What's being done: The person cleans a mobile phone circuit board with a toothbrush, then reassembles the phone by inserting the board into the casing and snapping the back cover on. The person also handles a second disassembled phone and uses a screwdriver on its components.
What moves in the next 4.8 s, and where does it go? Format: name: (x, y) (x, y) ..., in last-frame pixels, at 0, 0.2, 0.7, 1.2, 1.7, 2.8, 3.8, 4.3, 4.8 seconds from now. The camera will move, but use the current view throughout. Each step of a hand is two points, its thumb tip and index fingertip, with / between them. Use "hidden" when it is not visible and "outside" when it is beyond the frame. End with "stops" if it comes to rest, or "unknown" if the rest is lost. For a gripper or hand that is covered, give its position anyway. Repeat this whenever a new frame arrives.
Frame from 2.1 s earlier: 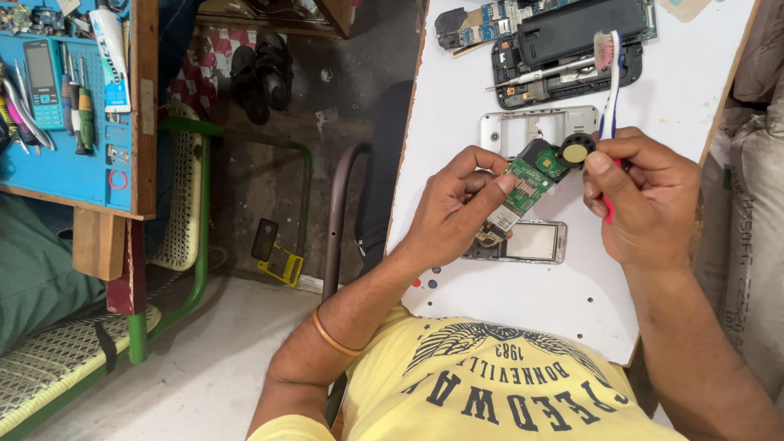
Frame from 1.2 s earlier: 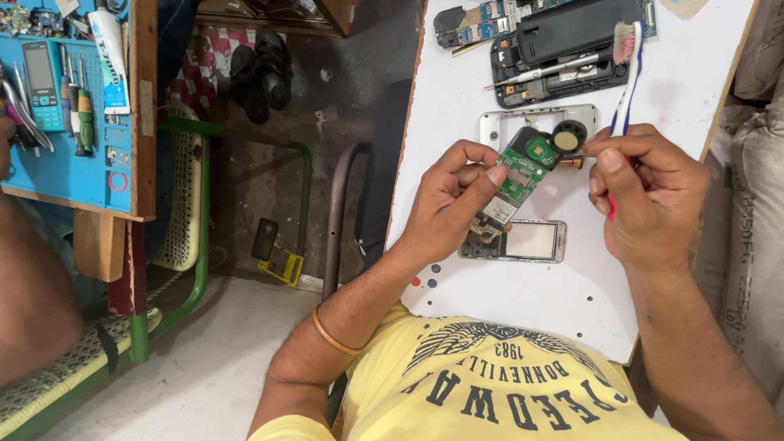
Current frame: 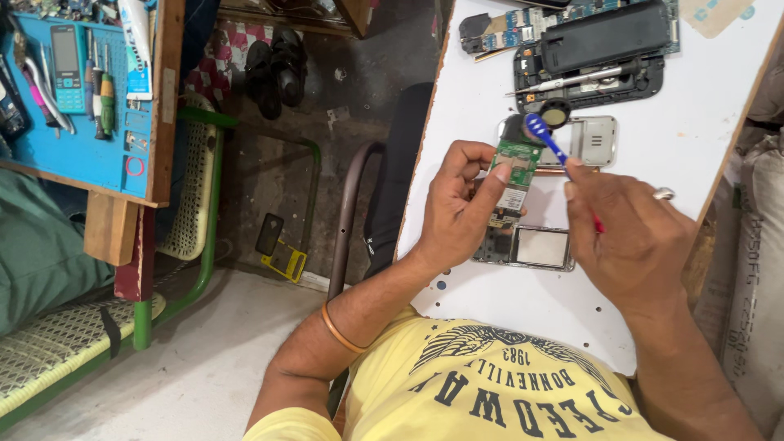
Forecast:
green phone circuit board: (513, 173) (512, 175) (517, 173) (522, 175) (522, 170) (527, 186) (527, 190) stops
blue and pink toothbrush: (566, 163) (566, 184) (579, 184) (573, 198) (579, 207) (625, 87) (594, 126) (608, 114) (589, 122)
left hand: (503, 170)/(500, 160) (503, 170)/(499, 161) (508, 173)/(503, 164) (509, 174)/(504, 169) (501, 172)/(506, 165) (514, 178)/(517, 171) (514, 180)/(516, 173) (513, 183)/(517, 174) (517, 188)/(520, 179)
right hand: (578, 192)/(580, 168) (563, 192)/(564, 169) (587, 201)/(586, 183) (574, 214)/(575, 184) (581, 221)/(582, 197) (607, 136)/(597, 113) (553, 187)/(569, 143) (554, 183)/(579, 144) (556, 183)/(566, 147)

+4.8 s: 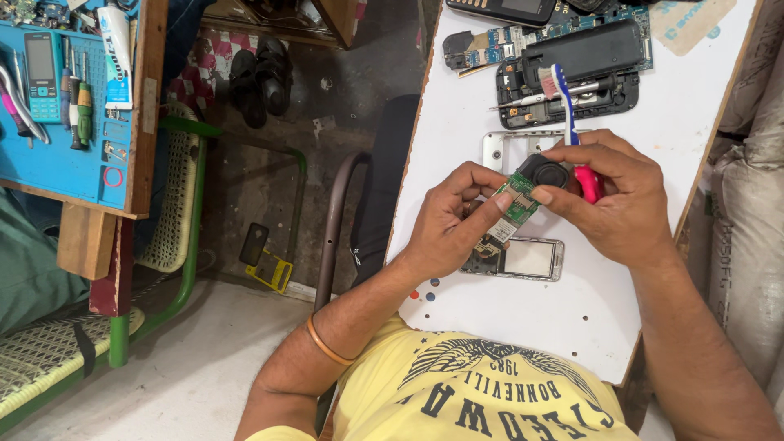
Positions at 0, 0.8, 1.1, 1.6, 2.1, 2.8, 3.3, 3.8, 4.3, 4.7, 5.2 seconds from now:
green phone circuit board: (516, 205) (521, 207) (517, 214) (512, 224) (510, 222) (520, 231) (509, 228) (526, 238) (523, 228) (470, 174) (428, 162)
blue and pink toothbrush: (572, 136) (563, 137) (568, 137) (549, 149) (563, 156) (575, 191) (552, 175) (569, 201) (565, 175) (578, 164) (625, 201)
left hand: (503, 200)/(507, 190) (508, 204)/(510, 192) (527, 224)/(520, 182) (522, 207)/(523, 196) (511, 208)/(512, 195) (518, 237)/(520, 219) (503, 209)/(521, 183) (522, 248)/(528, 224) (518, 228)/(523, 205) (454, 164)/(458, 126) (416, 156)/(407, 112)
right hand: (541, 195)/(550, 159) (550, 177)/(545, 166) (555, 178)/(552, 166) (545, 187)/(538, 179) (544, 208)/(549, 192) (536, 235)/(545, 213) (525, 228)/(535, 203) (527, 245)/(540, 218) (548, 225)/(543, 202) (579, 188)/(567, 167) (618, 226)/(618, 211)

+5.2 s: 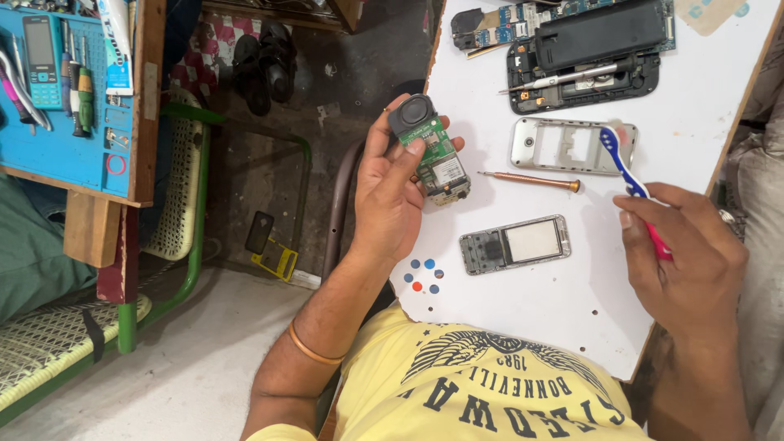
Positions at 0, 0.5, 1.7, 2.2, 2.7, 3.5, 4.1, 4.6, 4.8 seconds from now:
green phone circuit board: (431, 151) (440, 157) (520, 199) (557, 200) (540, 201) (646, 224) (609, 278) (609, 264) (608, 261)
blue and pink toothbrush: (637, 190) (593, 268) (595, 214) stops
phone front casing with screen window: (514, 245) (514, 245) (514, 245) (514, 245) (514, 245) (527, 245) (511, 244) (507, 207) (503, 204)
left hand: (419, 144)/(410, 98) (432, 150)/(419, 102) (489, 200)/(488, 127) (528, 238)/(516, 144) (524, 221)/(521, 162) (525, 241)/(524, 200) (520, 256)/(506, 223) (496, 208)/(500, 177) (492, 202)/(491, 158)
right hand: (629, 216)/(629, 200) (600, 281)/(602, 256) (537, 257)/(579, 197) (570, 250)/(565, 193) (608, 242)/(558, 203) (654, 251)/(654, 233) (615, 270)/(640, 266) (644, 253)/(639, 250) (630, 250)/(635, 248)

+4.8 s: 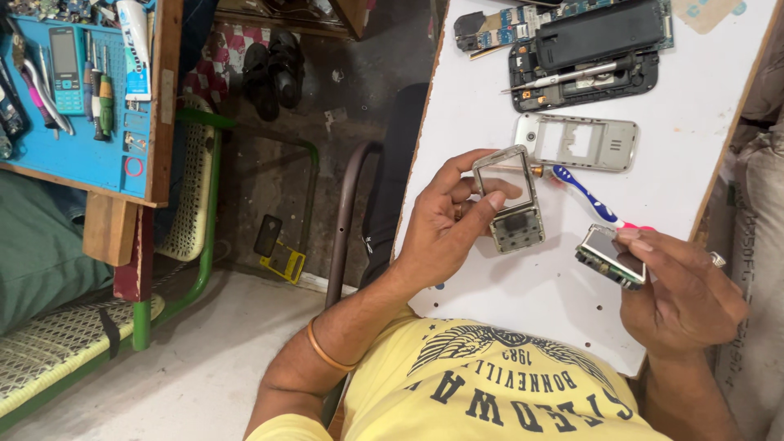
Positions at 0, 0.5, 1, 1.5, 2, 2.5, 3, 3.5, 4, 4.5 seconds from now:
green phone circuit board: (614, 256) (607, 245) (588, 253) (589, 256) (601, 260) (606, 258) (605, 260) (602, 259) (608, 261) (547, 249)
phone front casing with screen window: (508, 200) (511, 198) (512, 199) (513, 200) (514, 219) (517, 232) (525, 238) (537, 249) (529, 236) (527, 225)
left hand: (497, 198)/(497, 156) (487, 186)/(494, 141) (489, 191)/(496, 145) (491, 194)/(499, 149) (497, 205)/(506, 162) (508, 224)/(516, 181) (505, 239)/(516, 208) (507, 253)/(525, 239) (509, 239)/(516, 210) (509, 234)/(527, 195)
right hand: (636, 245)/(641, 242) (612, 243)/(627, 229) (625, 239)/(616, 245) (615, 250)/(615, 251) (622, 247)/(627, 248) (640, 248)/(635, 243) (636, 246)/(631, 244) (630, 241)/(627, 245) (627, 252)/(628, 246) (568, 270)/(565, 244)

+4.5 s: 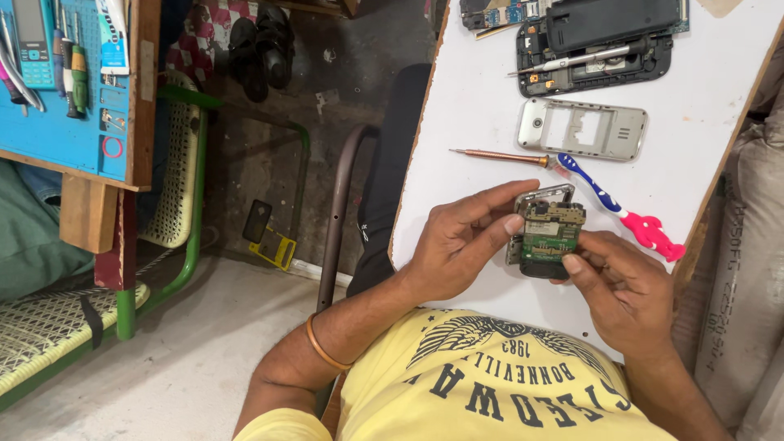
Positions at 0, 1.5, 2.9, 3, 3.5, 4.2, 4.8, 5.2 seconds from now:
green phone circuit board: (550, 240) (556, 255) (554, 268) (552, 250) (563, 235) (585, 261) (582, 290) (574, 261)
phone front casing with screen window: (534, 216) (558, 249) (556, 255) (552, 240) (566, 226) (585, 256) (583, 286) (576, 255)
left hand: (515, 225)/(534, 185) (534, 269)/(552, 239) (540, 253)/(557, 210) (536, 232)/(549, 190) (545, 235)/(554, 198) (544, 264)/(564, 238) (558, 288)/(582, 266) (558, 273)/(574, 239)
right hand: (571, 262)/(569, 235) (558, 258)/(578, 237) (574, 267)/(585, 245) (575, 270)/(575, 230) (584, 252)/(576, 217) (584, 272)/(597, 241) (575, 283)/(590, 267) (579, 273)/(591, 246)

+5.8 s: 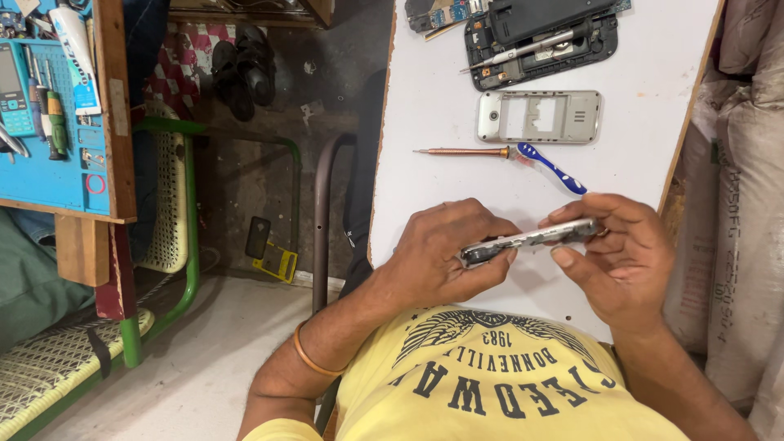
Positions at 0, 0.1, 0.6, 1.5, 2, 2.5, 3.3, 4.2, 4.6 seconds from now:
green phone circuit board: (529, 244) (530, 247) (539, 239) (522, 246) (521, 244) (525, 245) (510, 231) (463, 206) (463, 199)
phone front casing with screen window: (529, 239) (530, 242) (539, 231) (522, 239) (521, 238) (525, 240) (510, 225) (460, 200) (458, 192)
left hand: (506, 254)/(515, 237) (508, 259)/(518, 238) (512, 257)/(510, 222) (517, 254)/(526, 221) (512, 252)/(513, 231) (509, 254)/(511, 231) (495, 235)/(489, 209) (465, 209)/(453, 160) (462, 197)/(453, 148)
right hand: (561, 252)/(589, 204) (549, 252)/(564, 220) (556, 248)/(570, 228) (536, 253)/(549, 229) (545, 252)/(553, 234) (542, 258)/(553, 234) (537, 256)/(552, 232) (580, 202)/(595, 170) (562, 162)/(566, 96)

